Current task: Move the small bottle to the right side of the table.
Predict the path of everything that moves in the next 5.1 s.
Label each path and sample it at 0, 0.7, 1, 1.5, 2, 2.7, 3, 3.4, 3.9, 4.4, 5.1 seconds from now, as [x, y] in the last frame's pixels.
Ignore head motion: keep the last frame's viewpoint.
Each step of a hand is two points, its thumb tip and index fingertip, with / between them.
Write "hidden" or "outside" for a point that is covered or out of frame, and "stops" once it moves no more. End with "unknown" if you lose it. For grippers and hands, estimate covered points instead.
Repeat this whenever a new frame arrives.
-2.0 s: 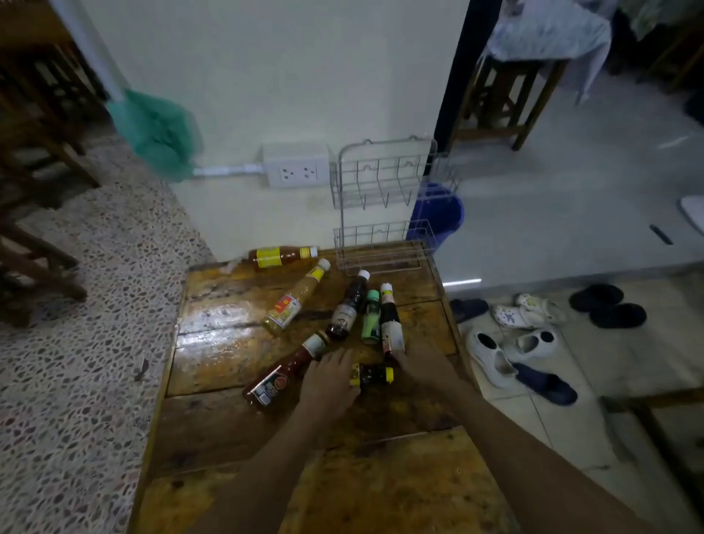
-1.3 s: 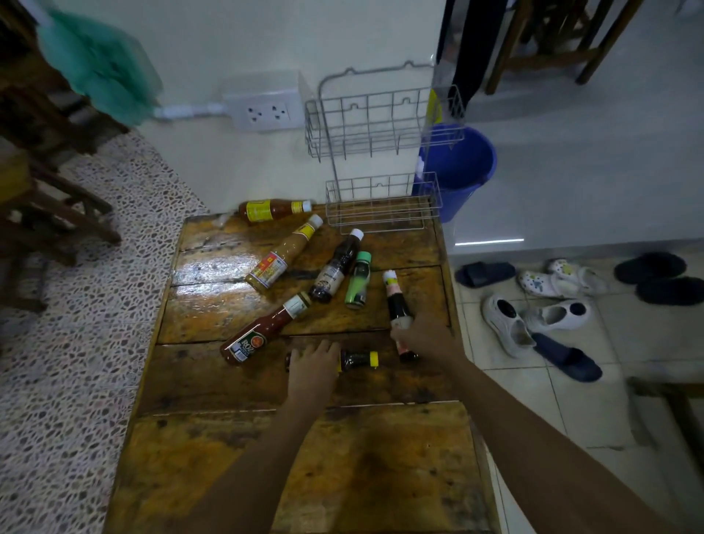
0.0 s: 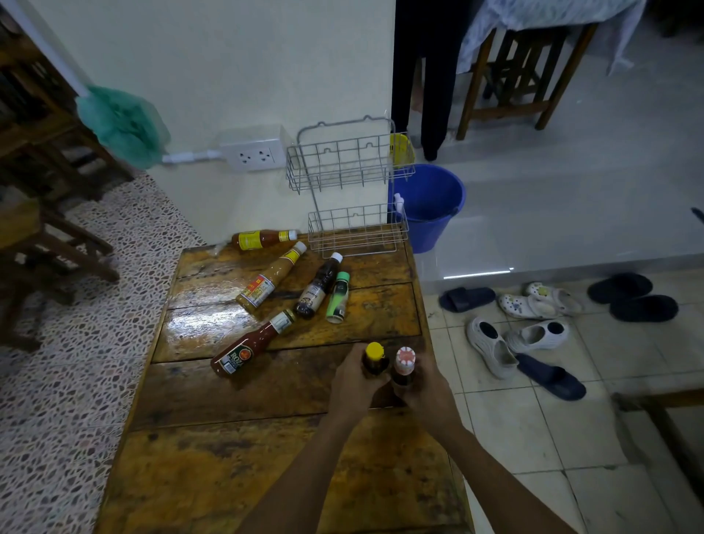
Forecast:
dark bottle with white cap: [318, 286] [318, 286] [318, 286] [321, 278] [300, 289] [359, 404] [375, 394] stops
small green bottle with green cap: [338, 297] [338, 297] [338, 297] [336, 291] [314, 323] [401, 421] [404, 411] [398, 408] [389, 398] stops
tall yellow sauce bottle with white cap: [271, 277] [271, 277] [271, 277] [271, 277] [271, 277] [271, 277] [271, 277] [271, 277] [271, 277] [270, 273] [260, 298]
left hand: [390, 376]/[376, 351] [315, 381]/[298, 350] [294, 313]/[291, 301] [327, 293]/[316, 281] [311, 314]/[301, 290] [376, 424]/[361, 383] [387, 414]/[373, 378] [385, 420]/[368, 378] [275, 371]/[259, 351] [263, 283]/[254, 273] [256, 325]/[247, 299]
right hand: [393, 388]/[405, 367] [339, 425]/[348, 403] [301, 325]/[316, 312] [329, 297]/[346, 307] [303, 333]/[317, 334] [396, 438]/[409, 411] [398, 429]/[411, 403] [396, 430]/[418, 405] [313, 427]/[324, 413] [253, 325]/[270, 336] [265, 337]/[287, 334]

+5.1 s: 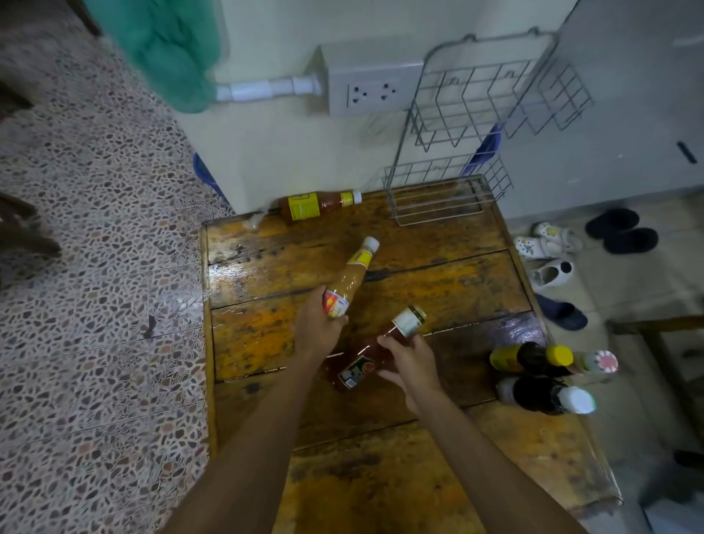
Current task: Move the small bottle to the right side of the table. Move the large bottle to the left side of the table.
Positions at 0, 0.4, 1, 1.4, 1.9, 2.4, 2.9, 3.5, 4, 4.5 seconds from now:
tall yellow sauce bottle with white cap: [344, 286] [432, 326] [491, 344] [479, 362] [491, 364] [498, 363] stops
red sauce bottle with gold cap: [374, 352] [471, 395] [519, 418] [512, 417] stops
small chili sauce bottle with yellow label: [317, 204] [317, 204] [317, 204] [317, 204] [317, 204] [317, 204] [315, 204] [351, 251] [409, 402] [427, 438]
left hand: [349, 320]/[325, 288] [438, 368]/[419, 322] [489, 381]/[479, 338] [478, 383]/[483, 338] [477, 381]/[488, 340] [363, 324]/[345, 289] [325, 294]/[290, 256] [327, 311]/[301, 284] [391, 414]/[367, 366] [427, 448]/[418, 409]
right hand: [383, 340]/[397, 330] [455, 402]/[486, 375] [485, 423]/[518, 402] [485, 421]/[510, 394] [480, 428]/[512, 406] [375, 360]/[387, 343] [318, 199]/[323, 204] [348, 244]/[368, 244] [394, 416]/[413, 386] [416, 454]/[433, 416]

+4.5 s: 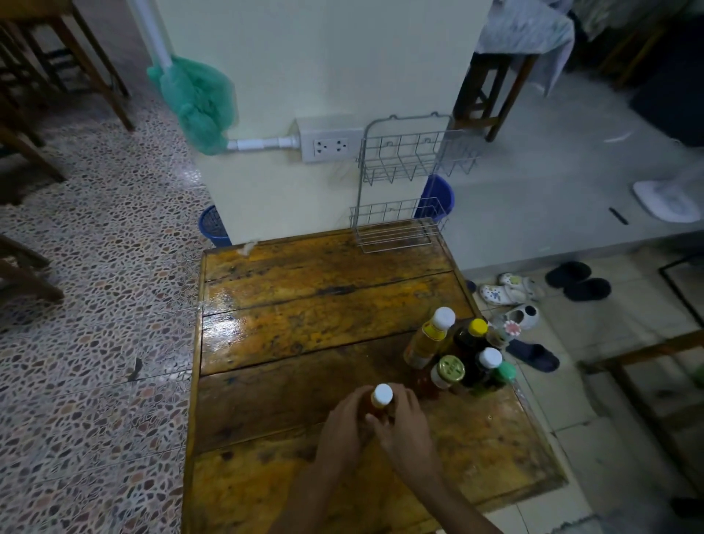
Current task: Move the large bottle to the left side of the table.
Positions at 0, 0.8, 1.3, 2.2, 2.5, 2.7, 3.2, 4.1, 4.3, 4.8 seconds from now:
small chili sauce bottle with yellow label: [378, 404] [358, 449] [364, 448] [361, 421] [334, 401] [323, 389] [332, 390] [281, 340] [258, 329] [253, 328]
left hand: [378, 412]/[374, 386] [367, 471]/[350, 442] [357, 480]/[341, 446] [361, 447]/[341, 421] [334, 412]/[314, 392] [333, 398]/[312, 381] [332, 409]/[316, 388] [292, 351]/[278, 344] [270, 342]/[258, 336] [262, 338]/[254, 332]
right hand: [368, 416]/[383, 385] [385, 427]/[398, 420] [411, 417]/[410, 428] [395, 373]/[399, 379] [350, 379]/[376, 380] [342, 384]/[366, 362] [371, 359]/[375, 354] [268, 337]/[282, 320] [246, 328]/[255, 306] [246, 330]/[251, 310]

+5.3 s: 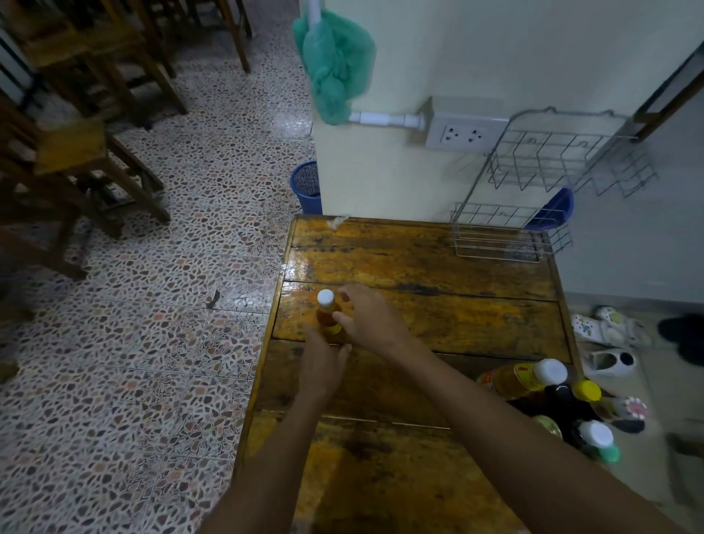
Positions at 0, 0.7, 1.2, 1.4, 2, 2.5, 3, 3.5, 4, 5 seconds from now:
red sauce bottle with gold cap: [544, 427] [510, 441] [498, 454] [469, 441] [405, 401] [386, 406] [393, 421] [399, 413] [391, 411] [321, 355]
left hand: [354, 350]/[321, 326] [528, 460]/[509, 409] [501, 464]/[481, 420] [470, 454]/[451, 413] [405, 419]/[384, 388] [399, 432]/[387, 391] [401, 450]/[385, 410] [400, 439]/[382, 407] [396, 448]/[379, 409] [331, 355]/[326, 360]
right hand: [336, 314]/[342, 293] [521, 443]/[517, 412] [524, 435]/[528, 421] [502, 396]/[513, 405] [446, 377]/[449, 372] [424, 386]/[430, 372] [432, 374]/[436, 388] [437, 366]/[446, 393] [430, 386]/[433, 380] [311, 365]/[327, 345]

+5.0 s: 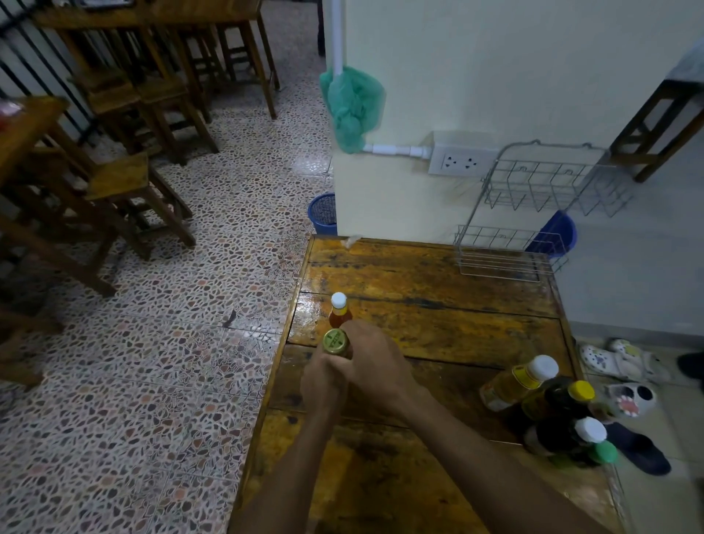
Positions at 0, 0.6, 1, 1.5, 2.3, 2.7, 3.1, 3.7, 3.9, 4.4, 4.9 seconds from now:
tall yellow sauce bottle with white cap: [517, 383] [517, 383] [517, 383] [517, 383] [461, 396] [413, 413] [416, 409] [395, 427] [402, 419] [407, 422] [396, 431]
left hand: [343, 354]/[338, 360] [344, 342]/[341, 344] [358, 361]/[341, 351] [481, 418]/[451, 379] [479, 416]/[462, 393] [417, 436]/[403, 404] [424, 440]/[416, 407] [405, 441]/[392, 415] [406, 447]/[394, 408] [411, 455]/[401, 419] [400, 451]/[387, 420]
right hand: [326, 354]/[340, 337] [330, 339]/[341, 320] [345, 342]/[354, 324] [515, 352]/[526, 343] [477, 346]/[489, 363] [446, 379]/[448, 393] [441, 376]/[451, 383] [442, 410]/[443, 399] [432, 394]/[433, 383] [440, 382]/[443, 394] [435, 403]/[440, 414]

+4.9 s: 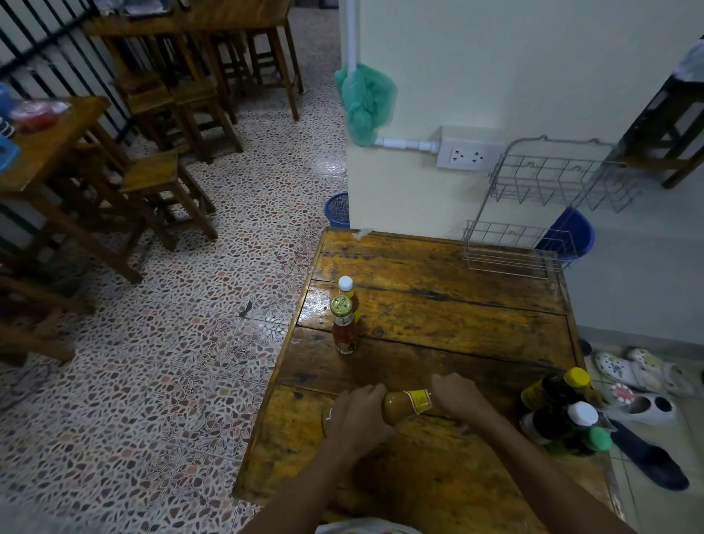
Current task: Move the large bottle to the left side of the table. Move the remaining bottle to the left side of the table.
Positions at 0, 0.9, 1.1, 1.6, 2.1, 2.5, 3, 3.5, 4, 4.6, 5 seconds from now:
dark bottle with white cap: [557, 422] [557, 422] [557, 422] [557, 422] [557, 422] [557, 422] [557, 429] [530, 419] [491, 417] [480, 424] [481, 418]
tall yellow sauce bottle with white cap: [393, 407] [306, 329] [307, 321] [313, 319] [317, 324] stops
left hand: [396, 426]/[385, 397] [335, 338]/[317, 328] [334, 331]/[318, 320] [334, 338]/[320, 316] [374, 400]/[352, 380] [552, 443]/[528, 409] [580, 438]/[559, 413] [552, 431]/[531, 413] [505, 431]/[490, 411] [498, 431]/[482, 416] [514, 432]/[484, 412]
right hand: [432, 384]/[437, 395] [364, 353]/[360, 344] [384, 353]/[379, 346] [391, 364]/[386, 357] [466, 377]/[463, 371] [589, 413]/[593, 394] [569, 430]/[574, 411] [558, 386]/[575, 407] [518, 392]/[530, 397] [515, 404]/[530, 424] [507, 405]/[525, 399]

